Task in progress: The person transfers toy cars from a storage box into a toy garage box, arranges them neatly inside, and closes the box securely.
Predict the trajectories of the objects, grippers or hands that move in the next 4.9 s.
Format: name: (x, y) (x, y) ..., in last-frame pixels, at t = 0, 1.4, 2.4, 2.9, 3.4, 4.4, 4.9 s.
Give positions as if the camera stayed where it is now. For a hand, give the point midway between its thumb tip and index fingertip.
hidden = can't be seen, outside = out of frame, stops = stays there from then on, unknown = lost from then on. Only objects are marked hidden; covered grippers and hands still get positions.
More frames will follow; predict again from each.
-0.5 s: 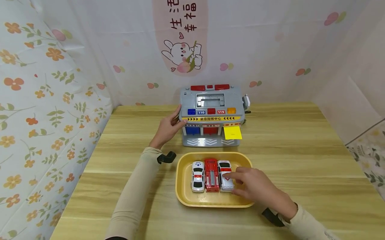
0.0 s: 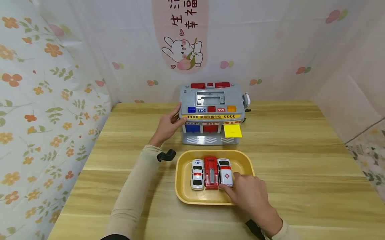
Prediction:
white toy ambulance: (226, 173) (228, 171) (238, 154) (241, 153) (239, 151) (238, 147) (246, 147)
right hand: (230, 188) (233, 185) (244, 167) (248, 165) (245, 159) (246, 153) (256, 153)

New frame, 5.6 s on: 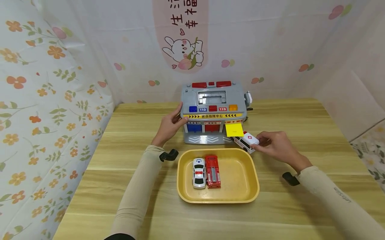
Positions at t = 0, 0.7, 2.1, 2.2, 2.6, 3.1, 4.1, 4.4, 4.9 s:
white toy ambulance: (247, 141) (239, 140) hidden hidden hidden hidden hidden hidden hidden
right hand: (256, 145) (243, 141) (243, 129) (244, 128) (246, 127) (244, 123) (252, 120) (250, 116) (243, 120)

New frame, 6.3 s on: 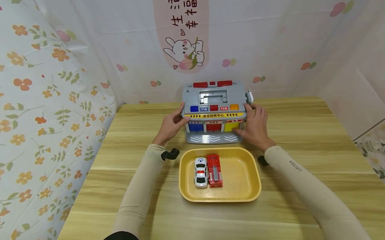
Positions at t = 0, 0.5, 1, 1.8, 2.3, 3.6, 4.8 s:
right hand: (241, 116) (240, 116) (238, 114) (217, 116) (218, 117) (218, 166) (217, 178)

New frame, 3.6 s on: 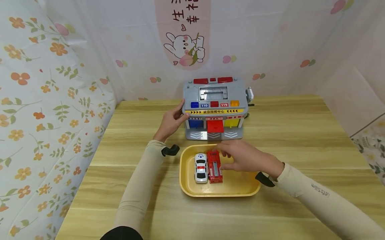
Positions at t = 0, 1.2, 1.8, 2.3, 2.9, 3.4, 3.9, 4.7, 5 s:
red toy fire truck: (215, 167) (214, 168) (216, 169) (217, 167) (226, 153) (236, 144) (237, 138) (231, 136) (230, 137)
right hand: (218, 162) (218, 174) (218, 175) (221, 172) (233, 158) (245, 147) (244, 139) (237, 133) (235, 132)

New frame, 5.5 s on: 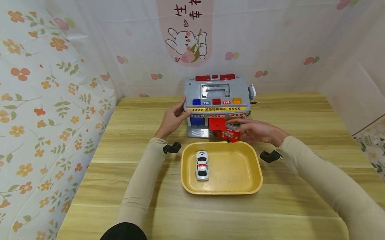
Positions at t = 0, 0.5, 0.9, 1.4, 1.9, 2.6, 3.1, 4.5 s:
right hand: (234, 126) (229, 126) (230, 128) (226, 127) (225, 132) (225, 135) (226, 132) (220, 125)

